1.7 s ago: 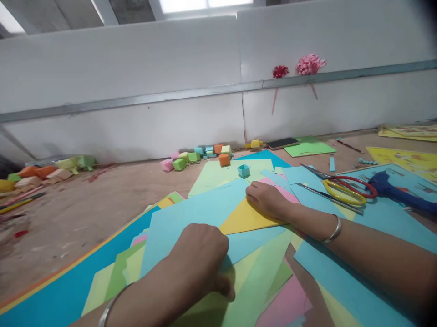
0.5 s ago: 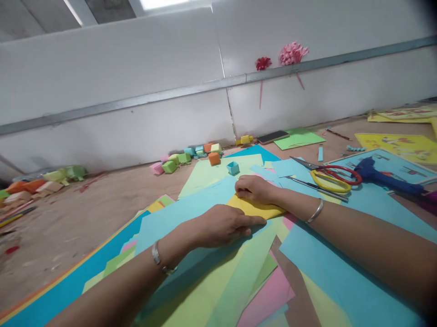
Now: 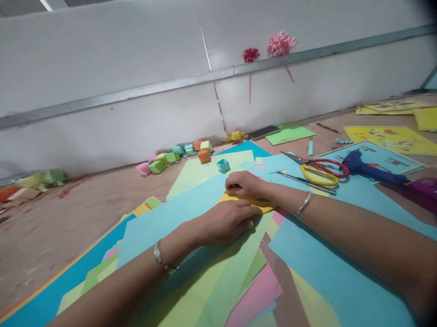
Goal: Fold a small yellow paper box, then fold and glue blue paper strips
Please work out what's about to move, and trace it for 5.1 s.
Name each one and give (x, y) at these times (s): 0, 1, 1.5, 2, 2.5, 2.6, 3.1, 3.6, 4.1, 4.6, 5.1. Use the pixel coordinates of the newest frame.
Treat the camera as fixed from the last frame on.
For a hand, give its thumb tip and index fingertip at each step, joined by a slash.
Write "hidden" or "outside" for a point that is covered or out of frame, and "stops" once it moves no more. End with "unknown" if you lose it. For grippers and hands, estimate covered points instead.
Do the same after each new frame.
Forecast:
small yellow paper square: (243, 201) (243, 201) (217, 176) (199, 192) (207, 191) (207, 186) (213, 178) (217, 182) (208, 184) (210, 182) (206, 180)
left hand: (250, 221)/(261, 220) (255, 220)/(245, 215) (211, 178)/(214, 185) (177, 156)/(185, 161) (172, 153)/(187, 164) (194, 164)/(199, 171) (200, 169)/(202, 178) (181, 168)/(184, 173) (177, 186)/(185, 163) (185, 186)/(190, 175) (192, 181)/(192, 175)
right hand: (224, 193)/(225, 191) (231, 184)/(232, 186) (228, 171)/(225, 175) (215, 182)/(222, 188) (221, 183)/(228, 188) (222, 179)/(228, 185) (213, 191)/(217, 188) (218, 191)/(220, 191) (211, 190)/(217, 192) (214, 185)/(215, 184) (220, 188)/(214, 179)

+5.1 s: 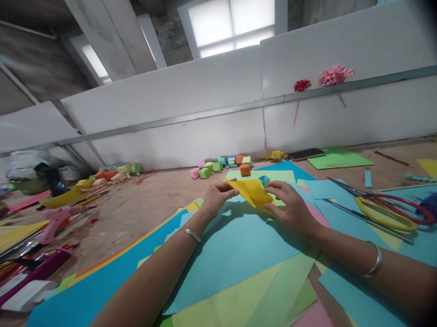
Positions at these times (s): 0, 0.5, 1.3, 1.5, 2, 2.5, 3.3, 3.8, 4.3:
small yellow paper square: (253, 193) (258, 197) (255, 225) (254, 225) (250, 226) (267, 223) (265, 235) stops
left hand: (241, 192)/(240, 186) (241, 193)/(236, 187) (242, 209)/(238, 201) (243, 211)/(236, 205) (245, 203)/(244, 203) (244, 233)/(250, 242) (253, 256)/(253, 270) (252, 255)/(257, 262) (254, 255)/(258, 262)
right hand: (267, 203)/(262, 194) (278, 190)/(281, 193) (269, 208)/(267, 213) (268, 208)/(266, 213) (261, 221)/(259, 226) (272, 245)/(268, 247) (299, 255)/(295, 267) (275, 217)/(267, 211) (278, 220)/(269, 216)

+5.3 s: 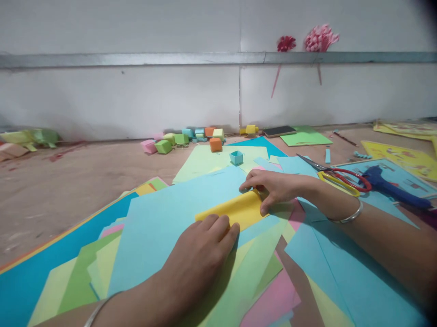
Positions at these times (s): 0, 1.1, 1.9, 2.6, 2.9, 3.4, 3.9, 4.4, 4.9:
small yellow paper square: (236, 212) (235, 211) (236, 216) (241, 211) (241, 208) (242, 208) (241, 208) (242, 208) (226, 213)
left hand: (225, 238)/(234, 232) (226, 239)/(235, 232) (220, 234)/(226, 234) (232, 230)/(227, 236) (228, 229)/(248, 222) (236, 235)/(247, 226) (234, 235)/(247, 228) (238, 231)/(248, 230) (269, 294)/(245, 234)
right hand: (257, 216)/(241, 193) (257, 219)/(237, 192) (256, 216)/(237, 192) (255, 217)/(237, 192) (258, 218)/(238, 193) (256, 218)/(238, 192) (257, 217)/(238, 192) (258, 218)/(238, 192) (250, 212)/(240, 206)

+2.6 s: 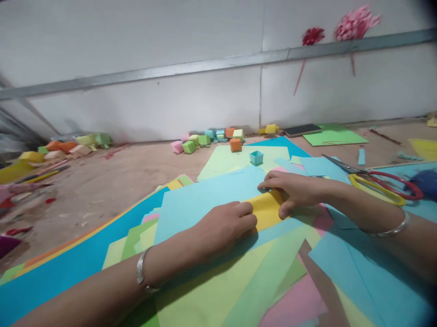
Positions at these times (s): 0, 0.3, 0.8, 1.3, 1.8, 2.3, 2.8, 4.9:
small yellow paper square: (262, 211) (261, 208) (262, 207) (262, 208) (262, 208) (246, 212) (247, 210) (256, 214)
left hand: (252, 228)/(248, 234) (249, 227)/(269, 222) (257, 233)/(268, 226) (255, 234)/(267, 228) (259, 230)/(269, 230) (292, 296)/(265, 233) (285, 304)/(263, 240) (271, 242)/(250, 206)
right hand: (276, 218)/(257, 192) (279, 219)/(257, 193) (277, 219)/(258, 192) (278, 219)/(258, 192) (279, 220)/(258, 192) (270, 212)/(260, 206) (276, 230)/(253, 206) unknown

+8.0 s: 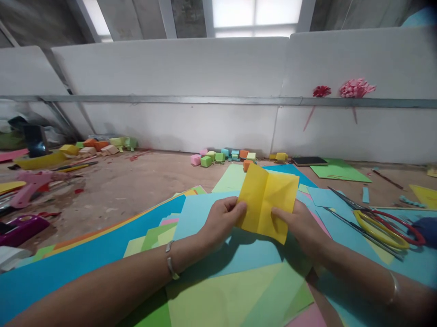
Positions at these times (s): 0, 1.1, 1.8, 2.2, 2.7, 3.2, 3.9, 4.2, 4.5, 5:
small yellow paper square: (267, 203) (256, 206) (260, 201) (262, 206) (263, 211) (261, 215) (260, 224) stops
left hand: (249, 203)/(242, 216) (237, 201)/(239, 196) (244, 193)/(241, 187) (245, 201)/(243, 191) (245, 204)/(245, 200) (240, 202)/(244, 203) (233, 211)/(237, 220) (235, 212)/(241, 219) (239, 213)/(247, 222) unknown
right hand: (268, 206)/(266, 200) (278, 207)/(268, 196) (276, 199)/(275, 204) (278, 195)/(281, 202) (278, 194)/(278, 198) (279, 196)/(279, 205) (275, 210)/(276, 216) stops

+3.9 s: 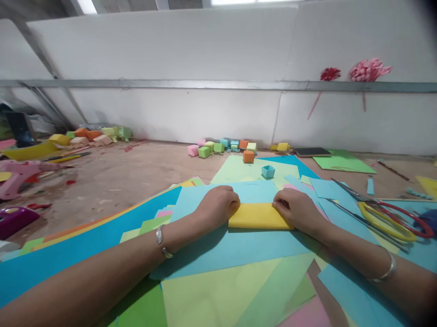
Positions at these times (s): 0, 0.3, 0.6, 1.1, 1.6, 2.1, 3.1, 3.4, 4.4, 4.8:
left hand: (231, 203)/(236, 212) (234, 204)/(240, 211) (238, 205)/(246, 214) unknown

